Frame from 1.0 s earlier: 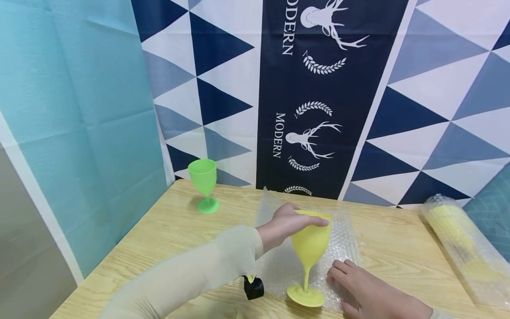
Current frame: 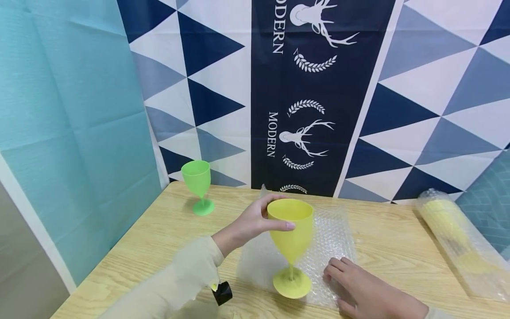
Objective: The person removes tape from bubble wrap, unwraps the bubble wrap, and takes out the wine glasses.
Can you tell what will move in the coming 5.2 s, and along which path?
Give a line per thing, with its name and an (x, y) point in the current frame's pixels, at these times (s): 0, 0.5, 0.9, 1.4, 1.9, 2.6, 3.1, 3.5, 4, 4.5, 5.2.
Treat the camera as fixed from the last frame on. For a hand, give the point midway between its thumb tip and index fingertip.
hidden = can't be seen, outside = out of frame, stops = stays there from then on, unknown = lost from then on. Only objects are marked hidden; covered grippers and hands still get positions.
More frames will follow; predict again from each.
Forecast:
yellow plastic wine glass: (292, 242) (263, 208) (245, 192) (232, 179) (230, 181) (232, 186) stops
left hand: (300, 211) (270, 183) (252, 169) (239, 166) (237, 168) (240, 171) (241, 173) (239, 185) (234, 202) (247, 210) (278, 228)

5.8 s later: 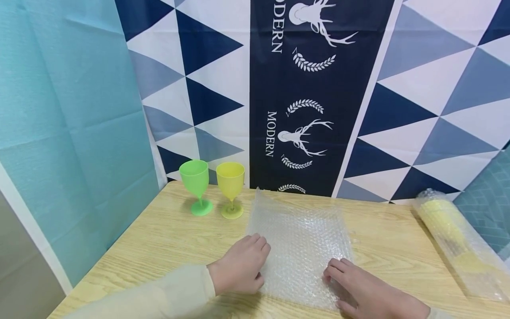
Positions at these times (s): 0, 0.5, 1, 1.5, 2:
left hand: (268, 264) (260, 279) stops

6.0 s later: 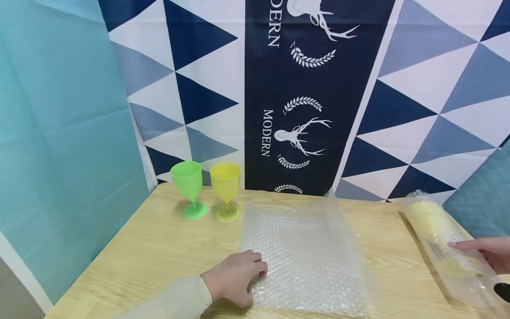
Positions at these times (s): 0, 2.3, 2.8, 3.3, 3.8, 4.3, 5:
yellow plastic wine glass: hidden (324, 199) (298, 223) (295, 232) stops
clear bubble wrap sheet: hidden (329, 212) (301, 239) (298, 247) stops
left hand: (263, 286) (261, 285) (261, 286) (261, 284) (280, 252) (293, 237) (298, 240)

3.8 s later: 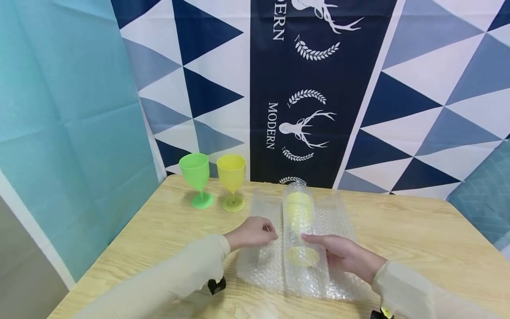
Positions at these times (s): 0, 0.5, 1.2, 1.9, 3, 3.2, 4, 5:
left hand: (284, 240) (296, 227) (302, 230) (305, 233) stops
right hand: (309, 241) (310, 240) (309, 240) (310, 242) (312, 241) (317, 242) (325, 235) (312, 203)

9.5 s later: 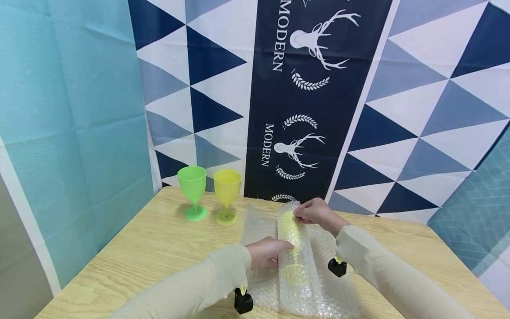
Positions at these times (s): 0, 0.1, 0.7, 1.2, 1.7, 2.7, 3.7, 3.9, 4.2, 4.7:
clear bubble wrap sheet: (297, 255) (297, 255) (298, 255) (308, 258) stops
right hand: (303, 215) (303, 215) (310, 214) (330, 220) (349, 230) (337, 227) (332, 268) (336, 276) (336, 287) (332, 297)

